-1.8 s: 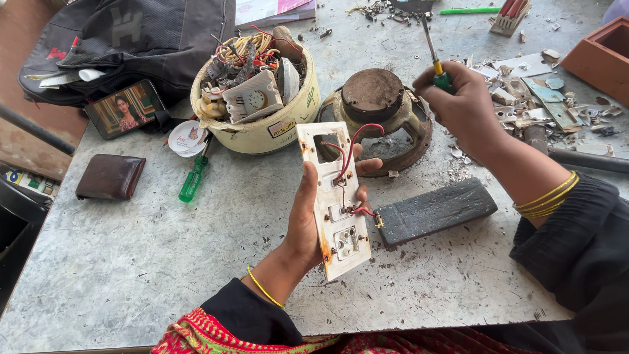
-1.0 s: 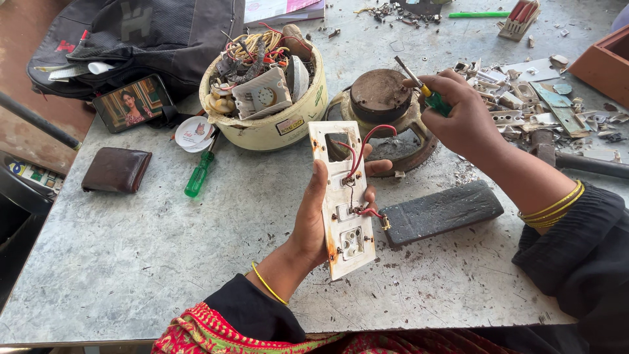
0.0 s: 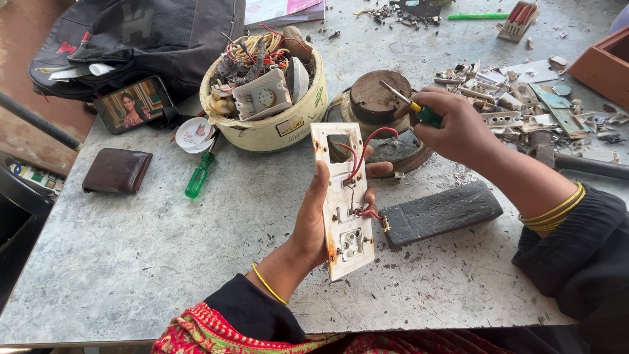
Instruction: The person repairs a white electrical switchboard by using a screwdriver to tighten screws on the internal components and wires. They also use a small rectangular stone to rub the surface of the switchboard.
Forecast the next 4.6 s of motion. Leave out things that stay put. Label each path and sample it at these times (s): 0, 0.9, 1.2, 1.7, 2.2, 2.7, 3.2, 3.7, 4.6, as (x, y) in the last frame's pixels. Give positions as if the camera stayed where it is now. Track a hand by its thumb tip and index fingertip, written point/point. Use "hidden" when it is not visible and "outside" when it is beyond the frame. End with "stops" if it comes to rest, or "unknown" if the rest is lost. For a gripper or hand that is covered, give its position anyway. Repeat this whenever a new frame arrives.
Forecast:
white switchboard with red wires: (342, 200) (347, 196) (347, 196) (347, 195) (365, 203) (375, 192) (341, 181) (314, 168) (325, 168)
green screwdriver with yellow collar: (416, 107) (429, 107) (423, 117) (432, 131) (409, 150) (423, 136) (416, 142) (382, 206) (385, 211)
left hand: (315, 161)/(368, 149) (319, 160)/(374, 146) (318, 159)/(374, 146) (309, 159)/(372, 147) (335, 161)/(393, 169) (333, 159)/(397, 166) (324, 161)/(365, 147) (296, 145)/(336, 123) (322, 172)/(341, 129)
right hand: (415, 125)/(403, 112) (429, 129)/(418, 100) (422, 139)/(408, 99) (426, 160)/(416, 140) (400, 170)/(393, 159) (411, 154)/(407, 155) (410, 176)/(398, 144) (391, 219)/(366, 197) (394, 214)/(373, 205)

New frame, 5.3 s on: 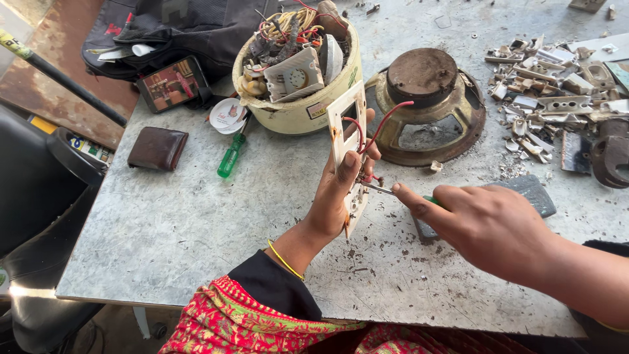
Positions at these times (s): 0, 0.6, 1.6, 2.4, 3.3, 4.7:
white switchboard with red wires: (350, 157) (343, 154) (367, 174) (389, 187) (388, 187) (329, 158)
green screwdriver with yellow collar: (411, 197) (422, 191) (438, 196) (429, 242) (430, 238) (480, 68)
left hand: (353, 155)/(368, 116) (341, 161)/(359, 111) (344, 150)/(395, 129) (372, 162)/(421, 149) (366, 158)/(418, 146) (296, 130)/(347, 109)
right hand: (438, 220)/(391, 182) (433, 213)/(406, 181) (434, 203)/(433, 184) (411, 235)/(398, 205) (418, 232)/(403, 206) (444, 77)/(444, 68)

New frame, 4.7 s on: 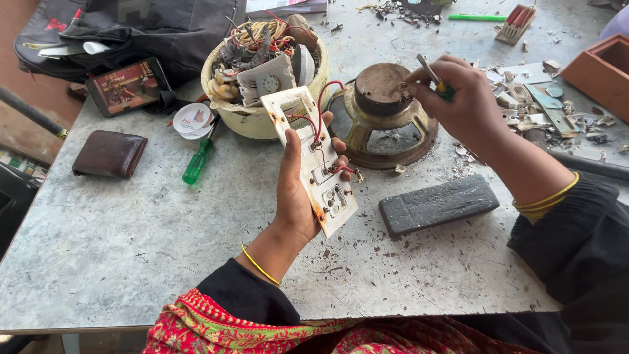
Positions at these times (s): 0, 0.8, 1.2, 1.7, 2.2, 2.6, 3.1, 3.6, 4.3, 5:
white switchboard with red wires: (313, 160) (327, 162) (326, 159) (325, 157) (338, 152) (334, 155) (324, 156) (323, 156) (330, 157) (330, 158)
green screwdriver with yellow collar: (440, 86) (426, 151) (397, 187) (395, 192) (399, 192) (397, 188) (400, 185) (394, 189) stops
left hand: (283, 131)/(328, 116) (302, 136)/(347, 119) (303, 138)/(348, 124) (305, 137)/(353, 135) (335, 160)/(351, 127) (330, 158)/(345, 117) (310, 144)/(342, 113) (308, 143)/(345, 115) (315, 146)/(350, 118) (318, 147)/(349, 117)
right hand: (411, 92)/(410, 84) (425, 178)/(419, 152) (404, 204)/(391, 173) (409, 202)/(395, 187) (408, 197)/(396, 193) (405, 210)/(382, 178) (412, 201)/(403, 172) (410, 206)/(393, 183) stops

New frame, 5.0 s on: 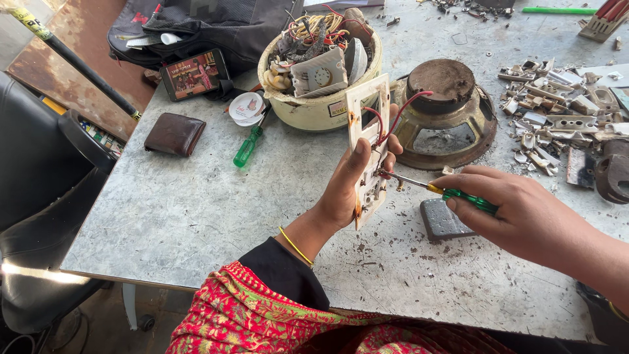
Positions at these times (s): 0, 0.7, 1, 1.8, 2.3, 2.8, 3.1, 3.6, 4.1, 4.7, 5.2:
left hand: (358, 139)/(394, 113) (359, 139)/(391, 112) (358, 138)/(390, 113) (356, 136)/(381, 109) (351, 132)/(381, 110) (353, 131)/(388, 112) (357, 133)/(390, 112) (360, 135)/(393, 114) (362, 136)/(391, 115) (356, 134)/(385, 113) (374, 149)/(400, 112)
right hand: (447, 208)/(436, 185) (442, 211)/(429, 179) (439, 210)/(425, 180) (447, 217)/(422, 175) (464, 217)/(423, 172) (438, 207)/(429, 179) (444, 202)/(431, 181) (436, 205)/(420, 183) (436, 210)/(420, 179) (456, 217)/(415, 173) (441, 195)/(429, 192)

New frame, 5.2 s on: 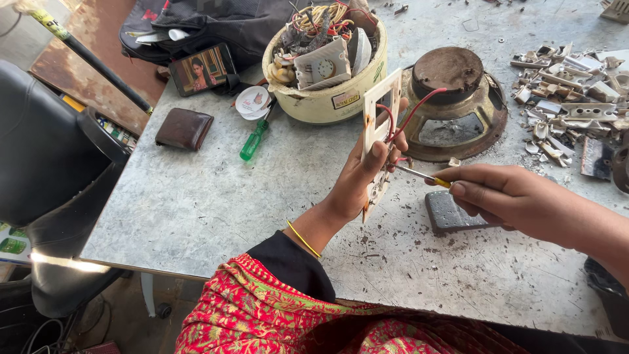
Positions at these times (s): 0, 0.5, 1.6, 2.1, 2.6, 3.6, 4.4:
white switchboard with red wires: (380, 144) (364, 142) (357, 142) (354, 141) (364, 143) stops
green screwdriver with yellow collar: (442, 183) (450, 160) (435, 182) (441, 180) (434, 183) (436, 183) (439, 177)
left hand: (375, 143)/(404, 104) (347, 127)/(391, 98) (339, 125)/(378, 94) (333, 120)/(377, 94) (344, 127)/(391, 101) (362, 143)/(384, 102) (360, 143)/(386, 105)
right hand: (449, 187)/(437, 184) (460, 173)/(454, 159) (441, 198)/(431, 176) (449, 190)/(440, 175) (442, 195)/(429, 180) (456, 204)/(424, 173) (450, 197)/(437, 162)

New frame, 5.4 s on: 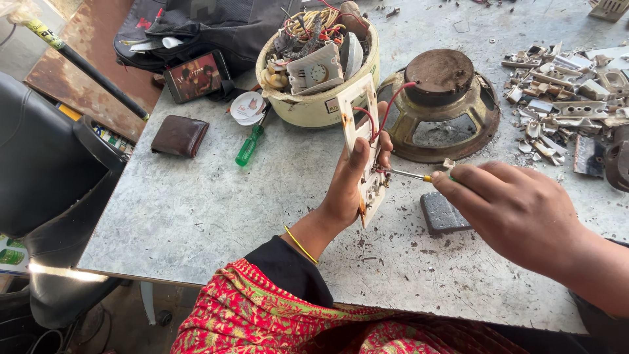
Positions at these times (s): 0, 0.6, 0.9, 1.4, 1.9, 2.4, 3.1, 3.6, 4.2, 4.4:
white switchboard with red wires: (364, 149) (368, 151) (365, 151) (369, 153) (374, 155) (387, 168) (406, 175) stops
green screwdriver with yellow collar: (430, 179) (438, 178) (434, 177) (438, 176) (443, 176) (447, 200) (440, 214) (432, 226) (435, 226) (434, 237)
left hand: (355, 139)/(381, 106) (359, 142)/(387, 109) (355, 141)/(386, 110) (360, 145)/(390, 113) (365, 143)/(397, 114) (369, 144)/(415, 126) (389, 149)/(432, 161) (382, 147)/(434, 138) stops
right hand: (457, 199)/(437, 175) (446, 199)/(447, 163) (458, 198)/(441, 169) (459, 193)/(443, 166) (471, 189)/(449, 165) (438, 206)/(425, 184) (431, 216)/(426, 191) (439, 218)/(420, 191) (441, 218)/(422, 189) (439, 227)/(414, 194)

